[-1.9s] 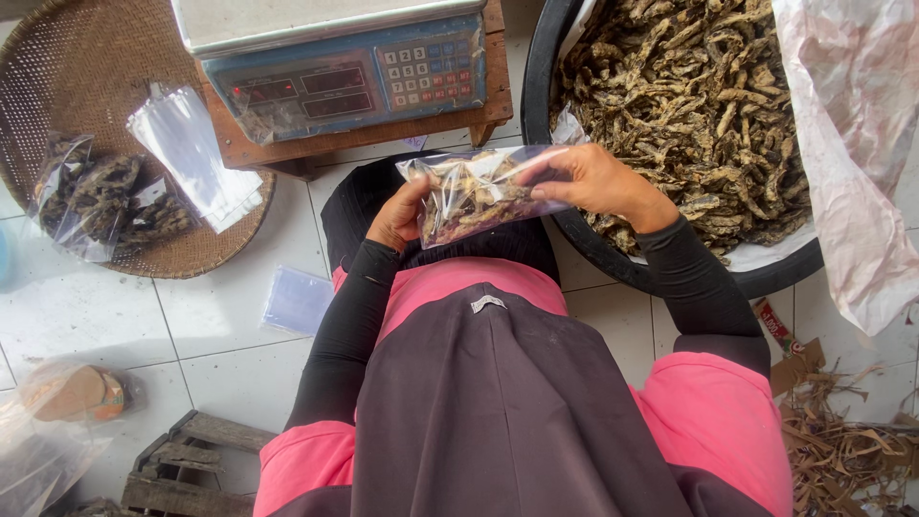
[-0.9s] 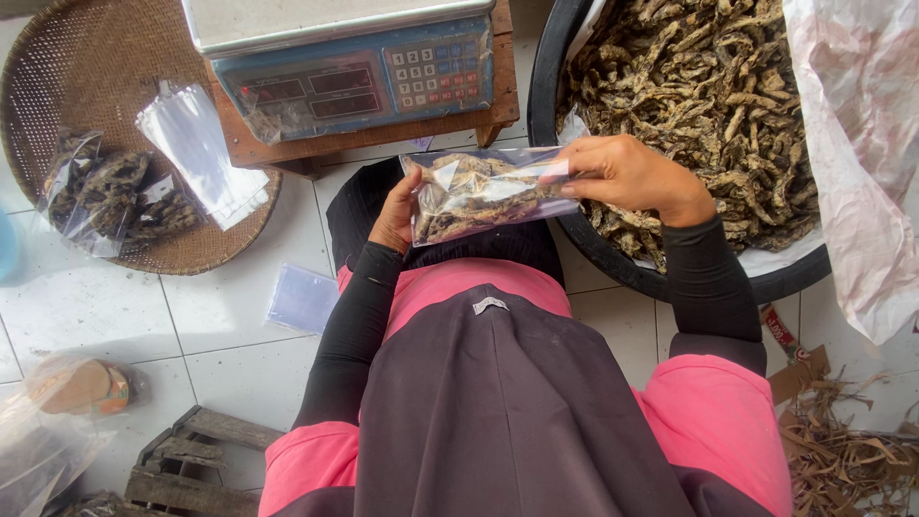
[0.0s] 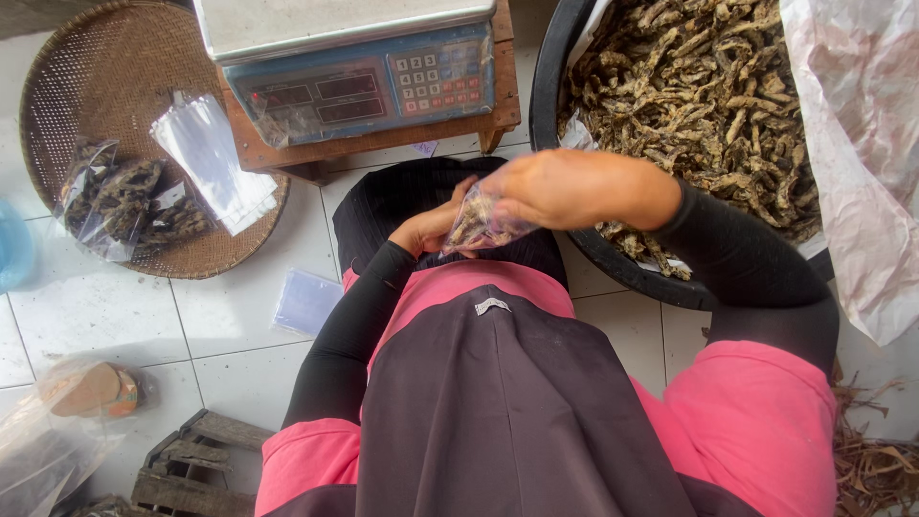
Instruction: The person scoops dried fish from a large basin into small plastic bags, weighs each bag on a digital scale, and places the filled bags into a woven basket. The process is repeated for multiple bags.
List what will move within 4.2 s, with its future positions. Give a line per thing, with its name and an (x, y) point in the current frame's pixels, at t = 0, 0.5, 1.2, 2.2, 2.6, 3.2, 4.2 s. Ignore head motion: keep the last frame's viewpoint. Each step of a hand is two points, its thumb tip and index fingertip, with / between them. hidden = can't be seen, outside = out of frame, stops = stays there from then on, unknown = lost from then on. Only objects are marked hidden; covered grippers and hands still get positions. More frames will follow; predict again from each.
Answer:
clear plastic bag filled with dried fish: (478, 221) (495, 200) (485, 199) (492, 207) (494, 201) (494, 203) (495, 209)
left hand: (482, 206)/(489, 189) (460, 223)/(497, 181) (477, 233)/(492, 184) (473, 238)/(489, 209) (476, 230)/(493, 187) (477, 208)/(492, 191) (483, 201)/(495, 192)
right hand: (497, 211)/(478, 192) (507, 144)/(496, 146) (509, 146)/(490, 131) (565, 156)/(552, 145) (553, 157)/(549, 141) (546, 164)/(529, 153) (549, 166)/(527, 164)

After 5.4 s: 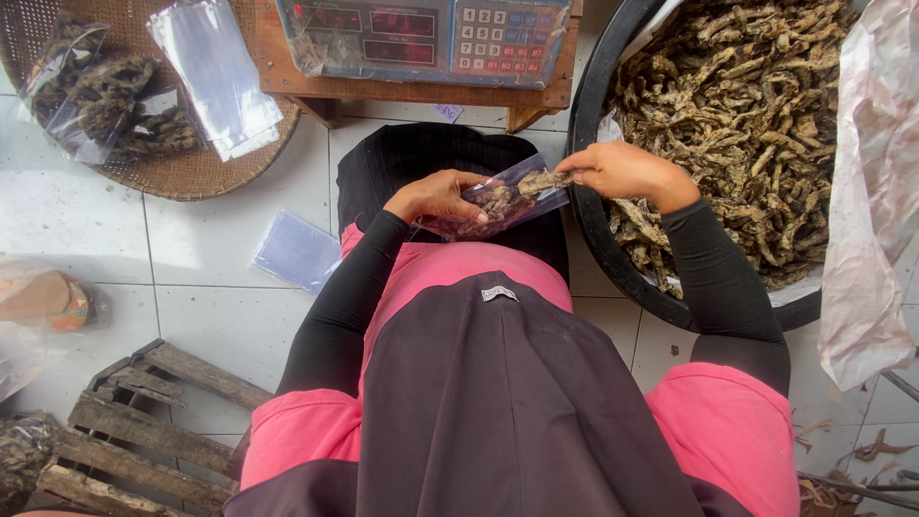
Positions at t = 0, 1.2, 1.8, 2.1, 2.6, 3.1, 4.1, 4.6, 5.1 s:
clear plastic bag filled with dried fish: (503, 201) (470, 181) (477, 182) (479, 186) (444, 97) outside outside outside outside
left hand: (483, 224)/(499, 184) (455, 216)/(469, 168) (449, 206)/(472, 177) (460, 210)/(478, 173) (439, 135)/(438, 79) outside outside outside (364, 98)/(341, 78)
right hand: (576, 178)/(560, 169) (477, 154)/(473, 135) (489, 128)/(474, 110) (496, 153)/(476, 136) (512, 53)/outside outside (587, 114)/(581, 104) (573, 132)/(566, 123) (655, 134)/(662, 127)

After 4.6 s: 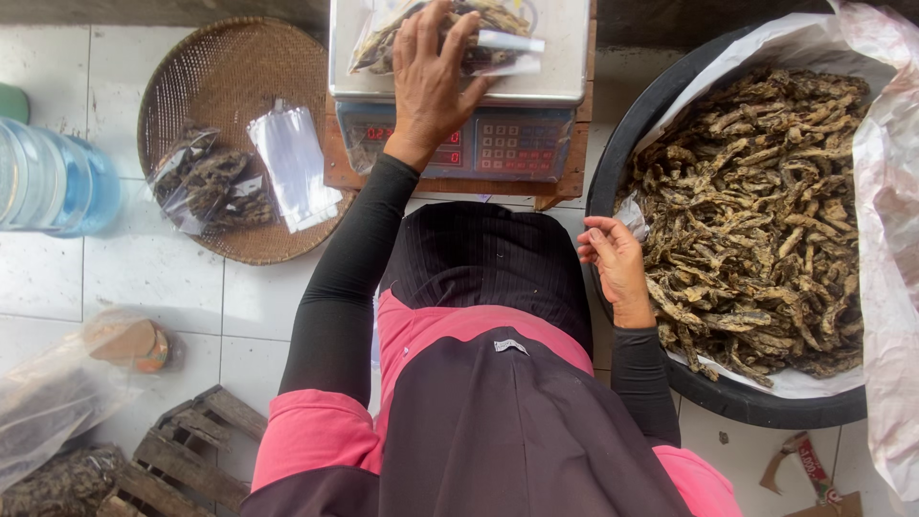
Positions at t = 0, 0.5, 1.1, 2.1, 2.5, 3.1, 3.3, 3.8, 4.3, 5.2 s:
small pinch of dried fish: hidden hidden hidden (688, 173) (569, 39) (518, 40) (517, 37) (535, 81) (534, 38) hidden
left hand: (489, 74)/(471, 14) (403, 210)/(383, 197) (442, 268)/(434, 246) (444, 261)/(439, 250) stops
right hand: (594, 231)/(587, 222) (680, 228)/(688, 220) (665, 226)/(679, 214) (683, 176)/(707, 164) (571, 44)/(589, 23) (529, 51)/(530, 26) (531, 46)/(535, 20) (559, 68)/(557, 54) (555, 47)/(561, 43) (715, 132)/(714, 123)

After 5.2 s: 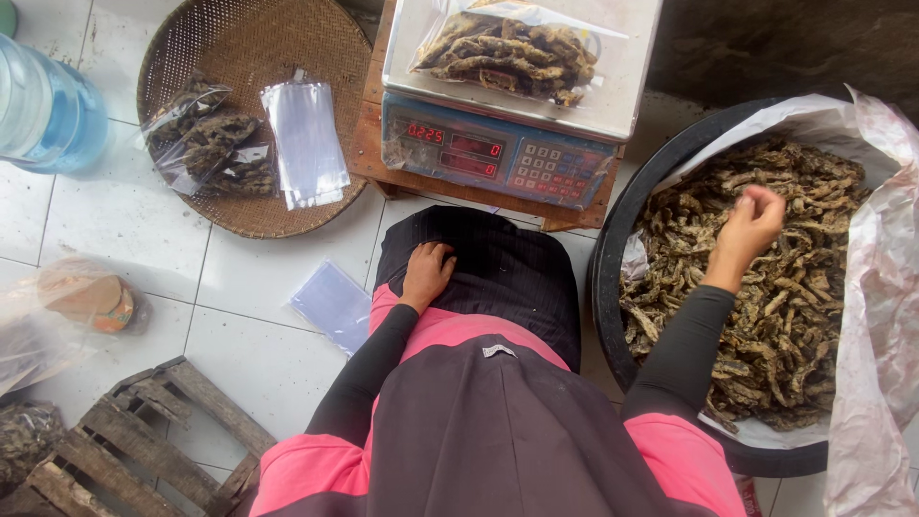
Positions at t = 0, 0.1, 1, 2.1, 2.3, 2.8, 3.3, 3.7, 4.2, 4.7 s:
clear plastic bag filled with dried fish: (510, 53) (510, 53) (510, 53) (485, 50) (491, 33) (341, 18) (146, 87) (175, 70) (169, 52) (182, 55)
left hand: (453, 259)/(449, 251) (453, 259)/(450, 251) (454, 263)/(451, 254) (559, 110)/(556, 112) (513, 67)/(518, 64) outside (41, 13)/(48, 37) (127, 57)/(130, 64) (128, 58)/(130, 61) (149, 113)/(133, 113)
right hand: (744, 196)/(745, 187) (705, 223)/(723, 209) (665, 240)/(690, 228) (588, 25)/(596, 21) outside outside (719, 50)/(714, 58) (686, 151)/(686, 157) (671, 129)/(673, 133) (679, 153)/(681, 157)

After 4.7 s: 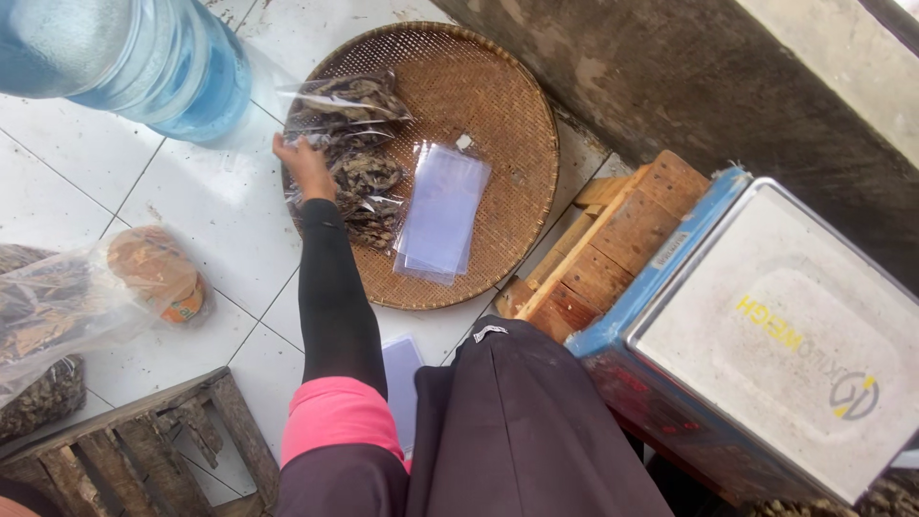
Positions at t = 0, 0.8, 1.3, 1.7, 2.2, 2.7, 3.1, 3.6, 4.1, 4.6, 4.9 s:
empty clear plastic bag: hidden (448, 195) (448, 202) (451, 218) (455, 242) (608, 494) outside outside outside stops
left hand: (298, 136)/(281, 127) (461, 261)/(438, 236) (441, 248)/(443, 244) (441, 254)/(429, 259) (436, 271)/(435, 268) (638, 506)/(615, 487) outside outside outside outside outside
right hand: (843, 488)/(843, 493) outside outside outside outside outside outside outside outside outside outside

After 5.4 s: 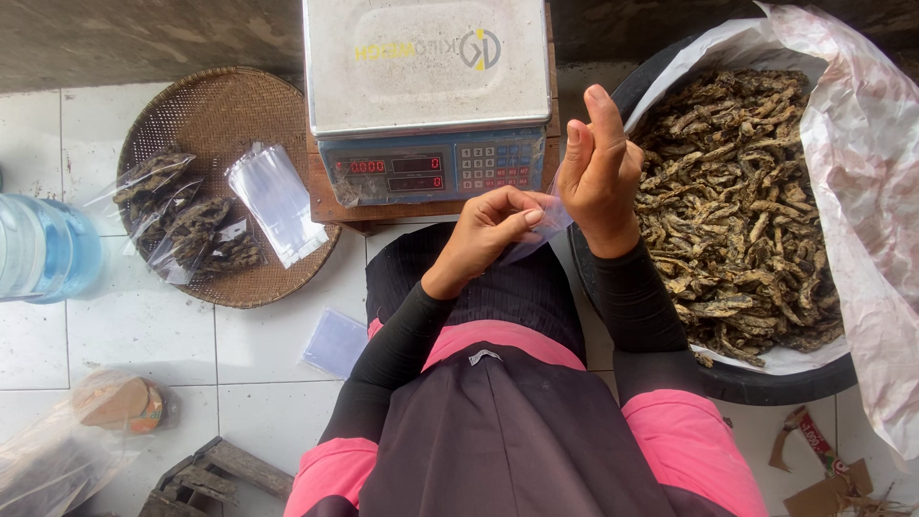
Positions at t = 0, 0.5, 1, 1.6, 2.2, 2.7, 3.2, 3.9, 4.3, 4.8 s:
empty clear plastic bag: (543, 218) (571, 172) (594, 133) (635, 215) (642, 232) (635, 224) (638, 198) (573, 66) outside (534, 7)
left hand: (536, 213)/(538, 217) (544, 210)/(529, 216) (590, 215)/(582, 213) (624, 251)/(617, 239) (628, 269)/(619, 262) (626, 321)/(631, 311) (585, 239)/(571, 176) (482, 23)/outside outside outside
right hand: (574, 121)/(598, 98) (589, 149)/(613, 124) (622, 225)/(618, 214) (630, 252)/(626, 236) (638, 277)/(639, 251) (657, 241)/(657, 208) (608, 167)/(609, 126) (510, 74)/(478, 26) (497, 2)/outside (526, 12)/outside

